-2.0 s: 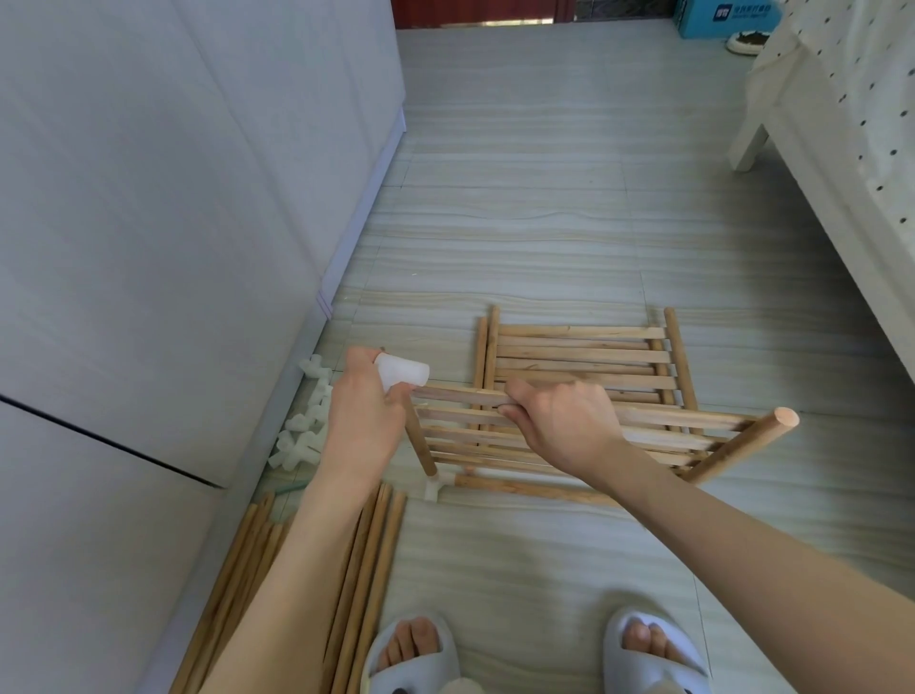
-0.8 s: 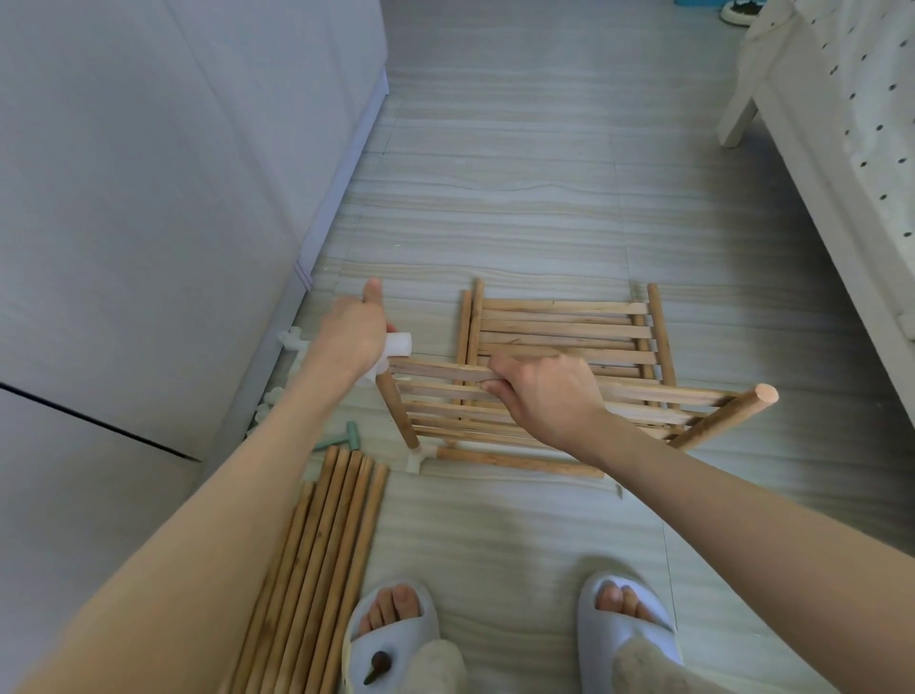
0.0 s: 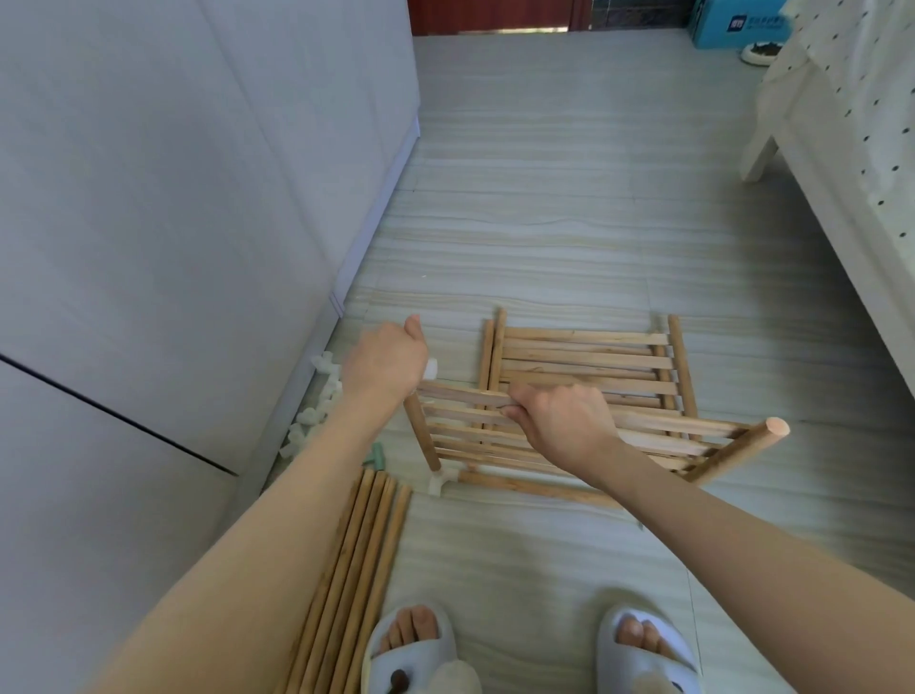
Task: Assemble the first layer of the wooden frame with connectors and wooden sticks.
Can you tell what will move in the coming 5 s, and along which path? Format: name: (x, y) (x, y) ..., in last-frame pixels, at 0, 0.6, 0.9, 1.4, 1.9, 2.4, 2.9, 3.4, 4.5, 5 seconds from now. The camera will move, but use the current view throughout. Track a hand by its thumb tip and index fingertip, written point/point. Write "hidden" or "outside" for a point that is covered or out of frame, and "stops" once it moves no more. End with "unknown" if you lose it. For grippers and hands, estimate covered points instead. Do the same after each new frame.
white plastic corner connector: (427, 369) (423, 371) (424, 372) (409, 357) (406, 358) (408, 362) (410, 369) (428, 363) (417, 367) (414, 370)
round wooden stick: (379, 587) (379, 587) (379, 587) (379, 587) (389, 574) (341, 493) (449, 401) (487, 367) (597, 390) (584, 375)
left hand: (401, 312)/(404, 345) (406, 327)/(428, 359) (410, 332)/(426, 350) (373, 428)/(388, 428) (399, 527)/(397, 515) (343, 398)/(359, 402) (379, 301)/(411, 308) (401, 320)/(429, 325) (389, 346)/(419, 346) (389, 347)/(413, 355)
right hand: (501, 397)/(513, 395) (501, 400)/(514, 401) (500, 399)/(514, 402) (501, 385)/(521, 391) (502, 389)/(519, 389) (500, 388)/(514, 388) (507, 354)/(493, 386) (484, 383)/(493, 390) (564, 392)/(581, 374) (545, 381)/(557, 382)

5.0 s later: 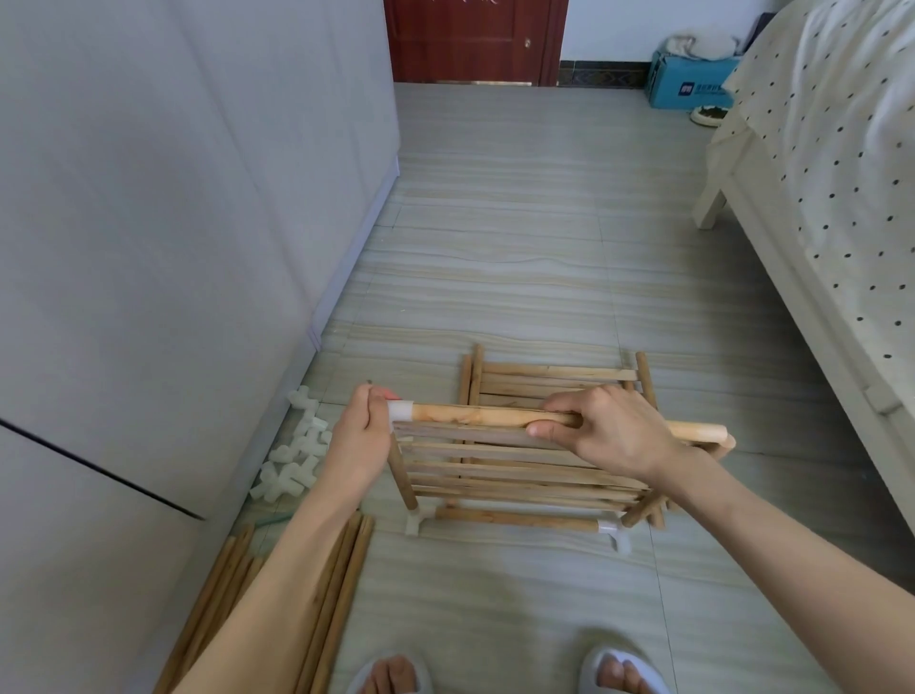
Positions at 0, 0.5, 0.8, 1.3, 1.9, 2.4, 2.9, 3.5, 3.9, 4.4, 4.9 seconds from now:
slatted wooden shelf panel: (526, 468) (525, 470) (524, 470) (529, 469) (530, 469) (514, 449) (527, 445) (527, 442) (532, 471) (551, 495) (557, 514)
white plastic corner connector: (397, 411) (399, 415) (398, 419) (402, 410) (399, 409) (391, 402) (389, 385) (391, 381) (386, 413) (374, 427) (369, 459)
round wooden stick: (565, 422) (573, 428) (566, 427) (572, 421) (557, 416) (530, 391) (547, 388) (548, 389) (566, 432) (593, 474) (610, 511)
white plastic corner connector: hidden hidden hidden hidden hidden hidden hidden (389, 489) (327, 452) (496, 408) (511, 435)
left hand: (373, 388)/(396, 396) (373, 390)/(396, 400) (375, 393)/(397, 407) (377, 385)/(399, 398) (375, 387)/(400, 394) (365, 380)/(399, 380) (394, 478)/(388, 443) (377, 490)/(384, 476) (321, 459)/(317, 448) (467, 393)/(464, 417) (473, 418)/(473, 440)
right hand: (526, 423)/(537, 422) (520, 427)/(556, 432) (513, 431)/(558, 432) (515, 419)/(548, 424) (494, 483)/(478, 430) (478, 426)/(494, 417) (482, 419)/(503, 425) (482, 421)/(501, 424) (484, 434)/(479, 417) (529, 475)/(510, 415) (508, 455)/(504, 434)

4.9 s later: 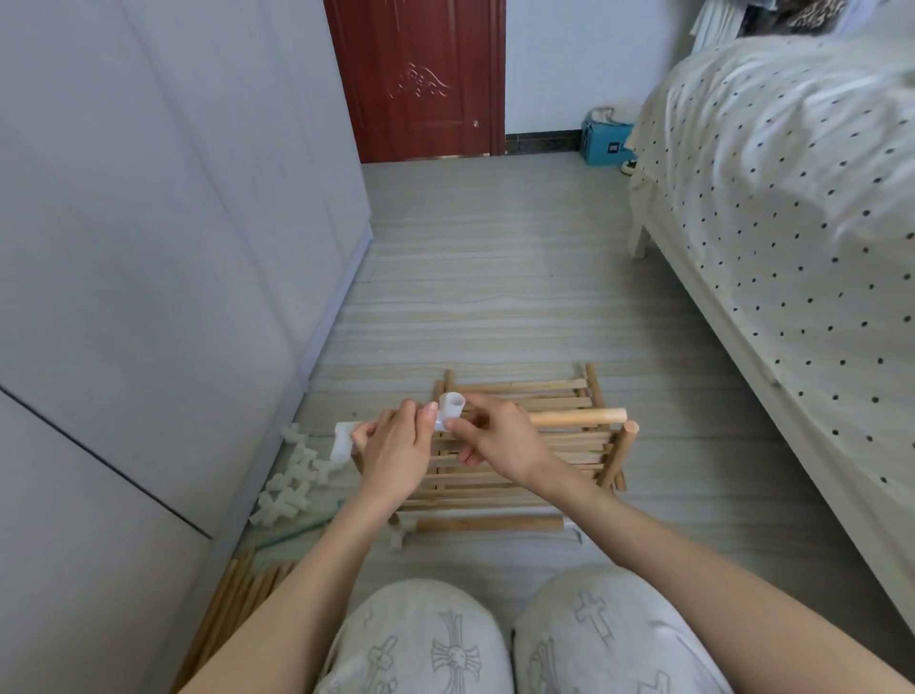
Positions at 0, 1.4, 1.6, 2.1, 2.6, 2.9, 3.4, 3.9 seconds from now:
white plastic corner connector: (343, 439) (343, 448) (344, 448) (343, 449) (343, 450) (342, 449) (335, 453) (332, 462)
round wooden stick: (493, 422) (492, 428) (493, 429) (492, 428) (491, 428) (492, 427) (483, 426) (469, 403)
white plastic corner connector: (450, 409) (670, 421) (657, 424) (678, 410) (657, 415) (653, 417) (639, 414) (615, 359)
left hand: (422, 401)/(425, 420) (475, 427)/(483, 411) (474, 427)/(481, 410) (474, 425)/(480, 409) (472, 426)/(479, 411) (471, 425)/(478, 412) (463, 426)/(474, 414) (449, 408)/(461, 396)
right hand: (446, 420)/(444, 408) (686, 384)/(651, 423) (668, 398)/(639, 414) (665, 419)/(665, 400) (648, 421)/(657, 409) (647, 422)/(657, 408) (627, 425)/(640, 401) (597, 402)/(605, 364)

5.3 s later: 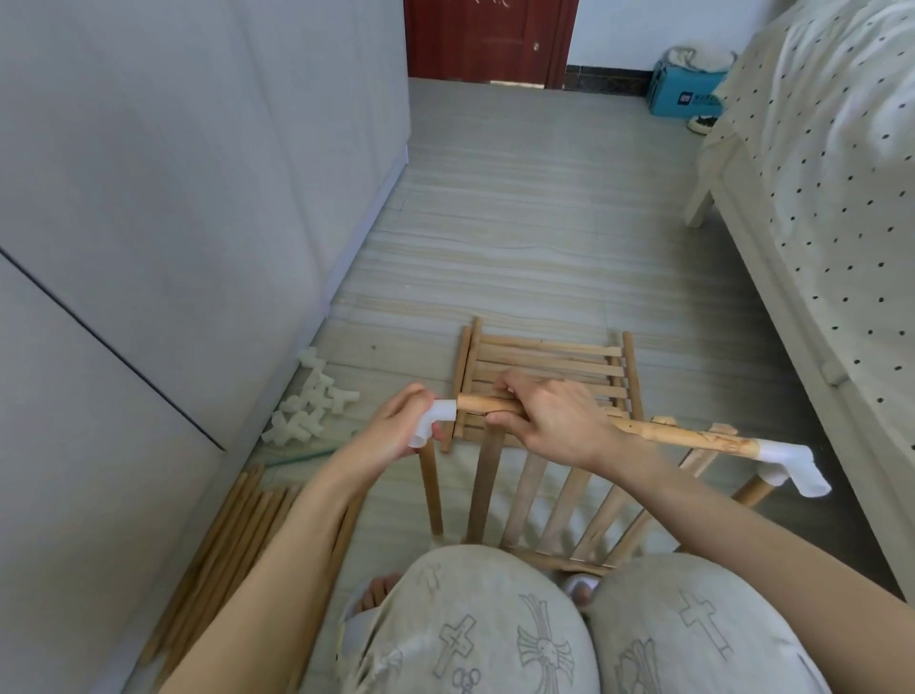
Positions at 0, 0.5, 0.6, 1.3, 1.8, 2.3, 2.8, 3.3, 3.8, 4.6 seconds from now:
slatted wooden shelf panel: (565, 494) (564, 498) (564, 482) (568, 476) (581, 477) (560, 475) (560, 480) (569, 462) (550, 350) (622, 324)
white plastic corner connector: hidden (438, 536) (437, 520) (454, 507) (458, 508) (446, 497) (448, 495) (454, 490) (438, 446) (394, 313)
round wooden stick: (430, 484) (432, 482) (428, 467) (439, 466) (442, 471) (437, 472) (442, 477) (444, 465) (446, 403) (450, 221)
white plastic corner connector: (432, 418) (433, 413) (434, 401) (447, 411) (445, 422) (454, 427) (452, 426) (449, 425) (495, 126) (588, 47)
left hand: (427, 389)/(441, 408) (430, 381)/(445, 401) (429, 359)/(445, 388) (421, 364)/(435, 385) (435, 370)/(453, 403) (434, 367)/(449, 400) (446, 363)/(452, 400) (469, 372)/(475, 400) (466, 119)/(497, 66) outside/(619, 42)
right hand: (482, 404)/(488, 374) (487, 409)/(494, 376) (489, 401)/(496, 366) (482, 418)/(489, 385) (478, 437)/(491, 421) (492, 435)/(495, 432) (494, 437)/(498, 435) (492, 433)/(506, 431) (536, 203)/(557, 227) (611, 116)/(605, 111)

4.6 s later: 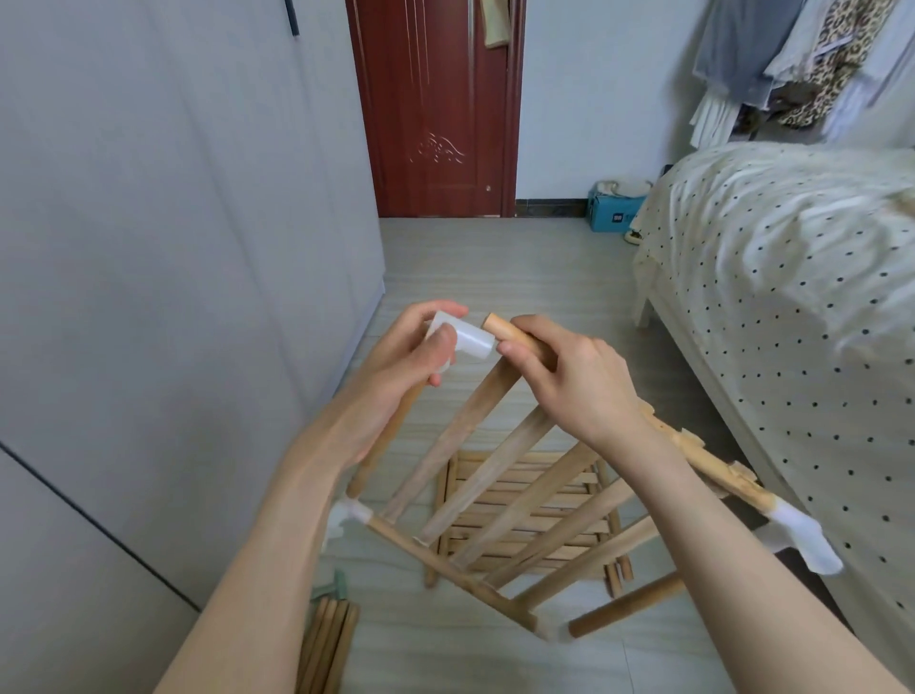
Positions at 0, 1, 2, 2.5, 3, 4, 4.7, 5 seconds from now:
slatted wooden shelf panel: (536, 486) (567, 542) (599, 571) (590, 573) (600, 580) (583, 562) (555, 579) (544, 596)
white plastic corner connector: (345, 514) outside hidden hidden hidden (419, 667) (438, 580) (429, 614)
round wooden stick: (386, 432) (400, 530) (431, 577) (412, 582) (428, 577) (433, 547) (438, 545) (418, 572)
white plastic corner connector: (457, 336) (463, 362) (450, 397) (443, 374) (468, 373) (474, 411) (440, 517) (419, 531)
left hand: (461, 326)/(484, 317) (463, 334)/(471, 348) (443, 371)/(460, 384) (487, 402)/(470, 360) (526, 394)/(490, 367) (529, 418)/(494, 401) (466, 488)/(463, 511) (442, 495)/(437, 529)
right hand: (501, 337)/(503, 322) (504, 378)/(495, 368) (502, 394)/(492, 379) (507, 381)/(493, 379) (526, 384)/(515, 393) (516, 416)/(510, 392) (486, 514)/(495, 498) (471, 530)/(480, 532)

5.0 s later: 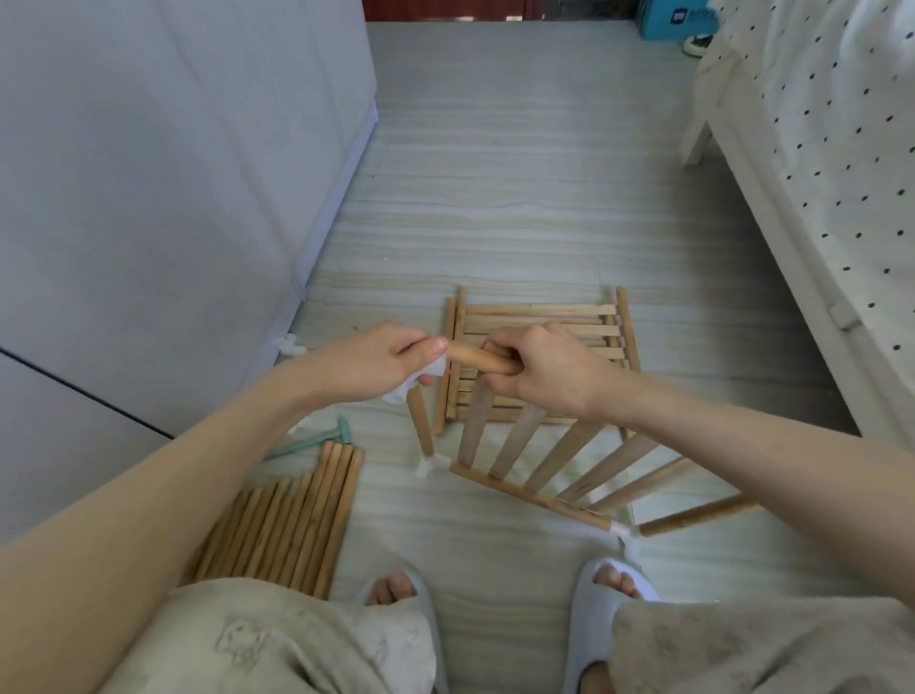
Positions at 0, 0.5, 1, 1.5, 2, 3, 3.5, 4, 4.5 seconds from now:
slatted wooden shelf panel: (569, 446) (541, 461) (541, 473) (533, 474) (529, 468) (581, 466) (574, 455) (565, 453) (568, 434)
white plastic corner connector: (432, 462) (423, 461) (412, 464) (410, 460) (410, 453) (449, 458) (437, 459) stops
round wooden stick: (419, 419) (407, 438) (400, 442) (403, 438) (405, 439) (445, 435) (434, 445) hidden hidden
white plastic corner connector: (419, 375) (405, 415) (410, 410) (420, 408) (423, 409) (455, 409) (433, 423) (441, 431) (453, 424)
left hand: (447, 333)/(441, 374) (394, 343)/(414, 375) (376, 344)/(394, 372) (384, 345)/(407, 376) (393, 337)/(404, 372) (453, 344)/(467, 373) (469, 347)/(491, 378) (458, 341)/(499, 360) (475, 353)/(530, 392)
right hand: (483, 375)/(494, 378) (438, 420)/(444, 415) (420, 441)/(430, 436) (447, 416)/(450, 413) (437, 423)/(455, 428) (494, 433)/(511, 404) (504, 444)/(546, 433) (501, 442)/(546, 436) (524, 432)/(554, 410)

